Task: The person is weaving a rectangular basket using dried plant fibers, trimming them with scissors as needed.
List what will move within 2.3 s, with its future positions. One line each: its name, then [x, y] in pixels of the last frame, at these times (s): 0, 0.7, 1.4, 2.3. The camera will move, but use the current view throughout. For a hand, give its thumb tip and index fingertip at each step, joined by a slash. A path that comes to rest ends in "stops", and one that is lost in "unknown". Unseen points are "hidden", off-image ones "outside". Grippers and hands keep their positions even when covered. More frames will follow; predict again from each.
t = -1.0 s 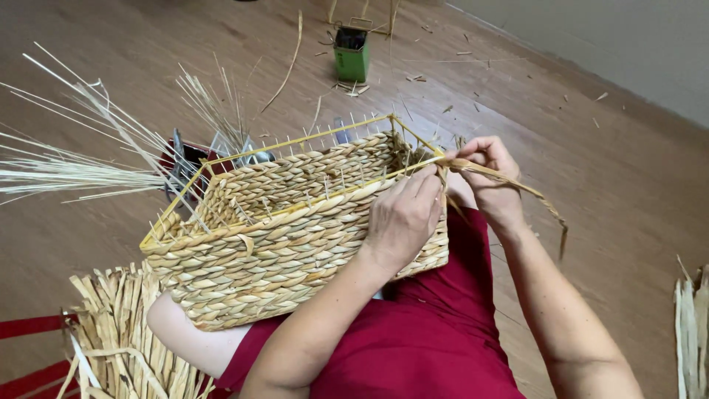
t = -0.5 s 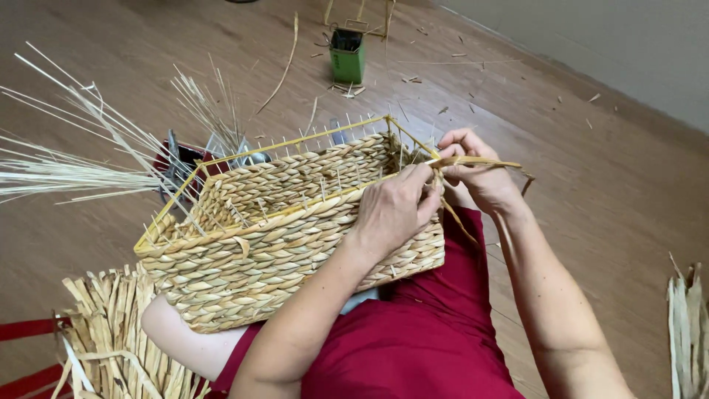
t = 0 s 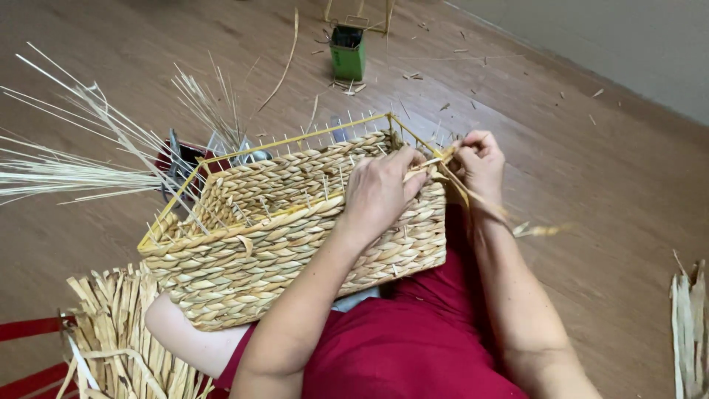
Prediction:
long dried plant fiber strand: [479, 199] [459, 162] [526, 147] [451, 160]
left hand: [429, 179]/[419, 161] [413, 177]/[422, 156] [399, 163]/[401, 136] [436, 160]/[433, 133]
right hand: [456, 150]/[464, 140] [460, 153]/[453, 152] [577, 136]/[544, 135] [452, 155]/[451, 140]

